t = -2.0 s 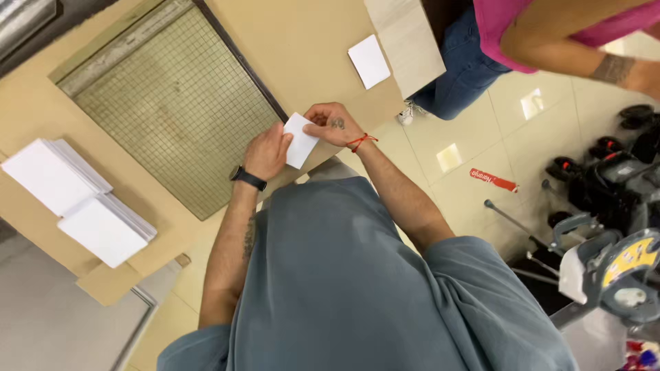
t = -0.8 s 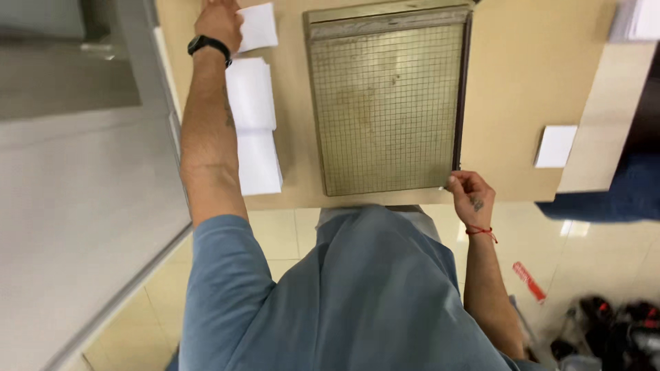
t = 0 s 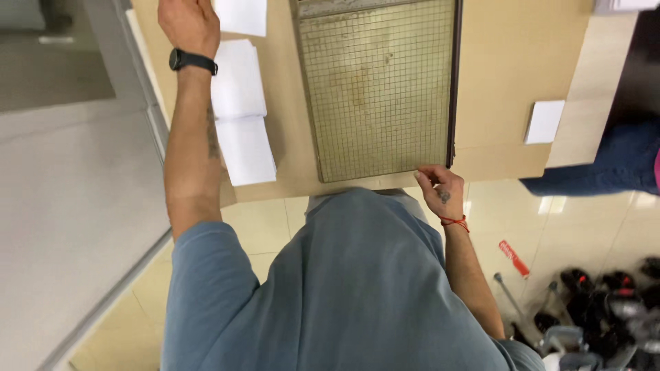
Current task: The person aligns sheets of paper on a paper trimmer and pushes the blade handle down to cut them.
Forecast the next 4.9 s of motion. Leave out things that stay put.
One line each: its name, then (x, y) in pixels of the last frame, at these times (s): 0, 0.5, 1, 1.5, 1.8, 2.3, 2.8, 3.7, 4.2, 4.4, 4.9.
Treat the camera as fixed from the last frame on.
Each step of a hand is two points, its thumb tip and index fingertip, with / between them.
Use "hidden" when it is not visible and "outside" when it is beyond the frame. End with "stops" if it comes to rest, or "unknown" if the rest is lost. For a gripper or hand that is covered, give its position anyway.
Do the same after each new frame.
thin bunch of white paper sheets: (245, 150) (245, 150) (245, 150) (258, 153) (250, 158) (251, 161) (252, 160) (252, 158) (321, 155) (389, 149) (432, 125)
left hand: outside (268, 192)/(274, 214) (264, 188)/(265, 214) (247, 177)/(250, 198) (241, 175)/(248, 193) (240, 174)/(248, 190) (243, 173)/(251, 189) (237, 176)/(244, 193) (306, 146)/(283, 119) (359, 137)/(363, 133) (389, 117)/(395, 108)
right hand: (417, 172)/(418, 171) (323, 183)/(337, 177) (280, 167)/(262, 151) (288, 148)/(287, 151) (274, 157)/(273, 151) (275, 162)/(271, 151) (273, 159)/(260, 138) (277, 150)/(262, 140) (352, 143)/(356, 143) (416, 140)/(421, 133) (451, 123)/(448, 115)

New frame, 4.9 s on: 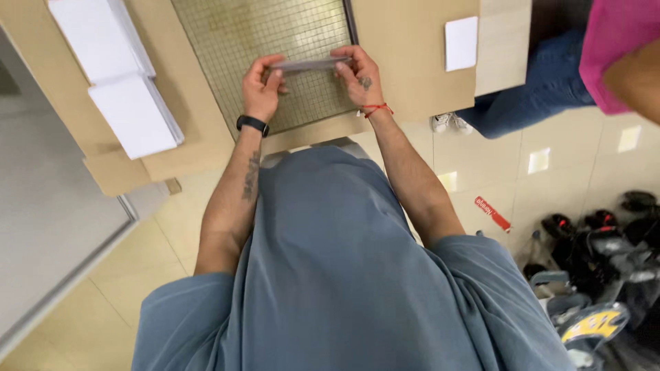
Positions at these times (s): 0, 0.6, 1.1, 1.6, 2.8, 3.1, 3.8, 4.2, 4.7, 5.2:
thin bunch of white paper sheets: (309, 64) (312, 56) (324, 57) (319, 62) (321, 64) (336, 45) (283, 58) (328, 42) outside outside
left hand: (279, 69)/(281, 58) (296, 61)/(298, 55) (301, 60)/(304, 54) (295, 62)/(296, 66) (300, 64)/(307, 62) (308, 67)/(298, 58) (264, 73)/(264, 86) (307, 55)/(306, 70) outside outside
right hand: (335, 61)/(332, 53) (337, 50)/(332, 44) (343, 59)/(340, 55) (339, 61)/(337, 53) (328, 67)/(324, 60) (333, 60)/(338, 71) (369, 46)/(362, 51) (355, 47)/(358, 44) outside outside

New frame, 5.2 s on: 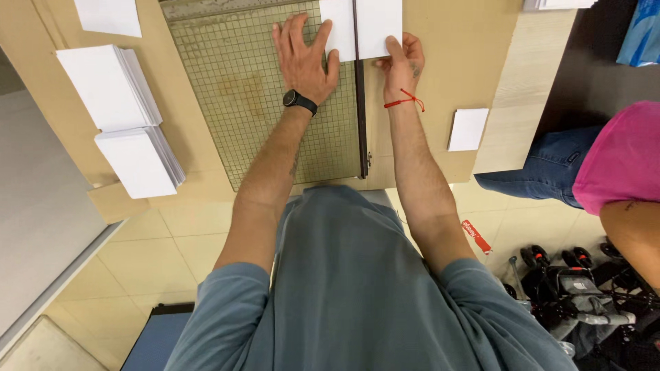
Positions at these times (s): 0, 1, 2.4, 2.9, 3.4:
thin bunch of white paper sheets: (361, 28) (355, 27) (343, 6) (346, 18) (357, 14)
black trimmer blade arm with handle: hidden hidden hidden (392, 58) (372, 81)
left hand: (332, 49)/(329, 24) (327, 52)/(322, 21) (327, 23)/outside (335, 44)/(338, 8) (342, 43)/(345, 8)
right hand: (390, 36)/(397, 36) (368, 45)/(377, 46) unknown

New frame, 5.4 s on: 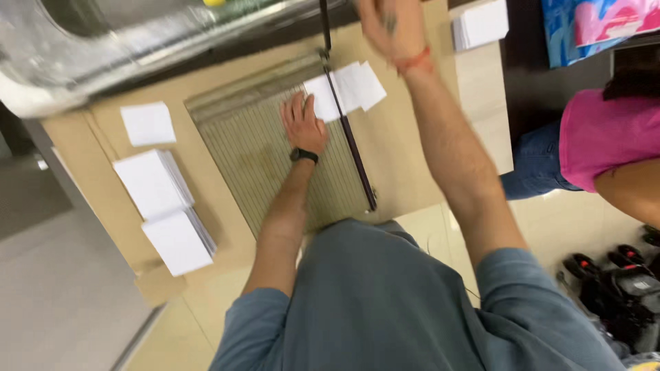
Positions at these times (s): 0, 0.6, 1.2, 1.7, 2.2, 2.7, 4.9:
left hand: (314, 118)/(312, 95) (329, 123)/(316, 102) (331, 132)/(313, 108) (340, 210)/(339, 223) (274, 251)/(277, 250) (234, 256)/(236, 252) (190, 243)/(195, 236)

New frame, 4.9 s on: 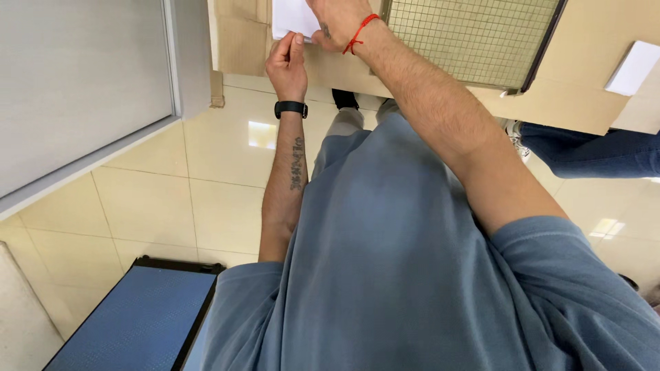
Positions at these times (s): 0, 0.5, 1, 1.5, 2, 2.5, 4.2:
thin bunch of white paper sheets: (295, 16) (295, 16) (300, 2) (369, 19) (502, 75) (525, 64) outside
left hand: (298, 36)/(302, 33) (298, 35)/(303, 35) (301, 31)/(303, 52) (331, 46)/(333, 59) (446, 67)/(450, 67) (466, 54)/(448, 67) outside
right hand: (316, 37)/(318, 9) (316, 37)/(322, 13) (317, 43)/(324, 13) (394, 3)/outside (500, 73)/(502, 68) (518, 72)/(519, 75) outside

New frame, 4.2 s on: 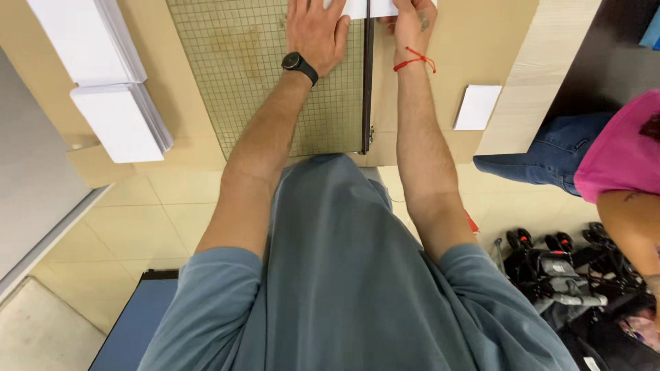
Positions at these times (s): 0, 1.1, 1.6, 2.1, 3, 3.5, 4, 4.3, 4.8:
thin bunch of white paper sheets: (371, 7) (362, 5) (364, 9) (360, 10) (366, 8) outside outside outside outside
left hand: (346, 13)/outside (330, 10)/outside unknown
right hand: outside outside outside outside outside (378, 47)/(383, 42) (403, 120)/(406, 109) (401, 116)/(395, 114) (384, 107)/(388, 101)

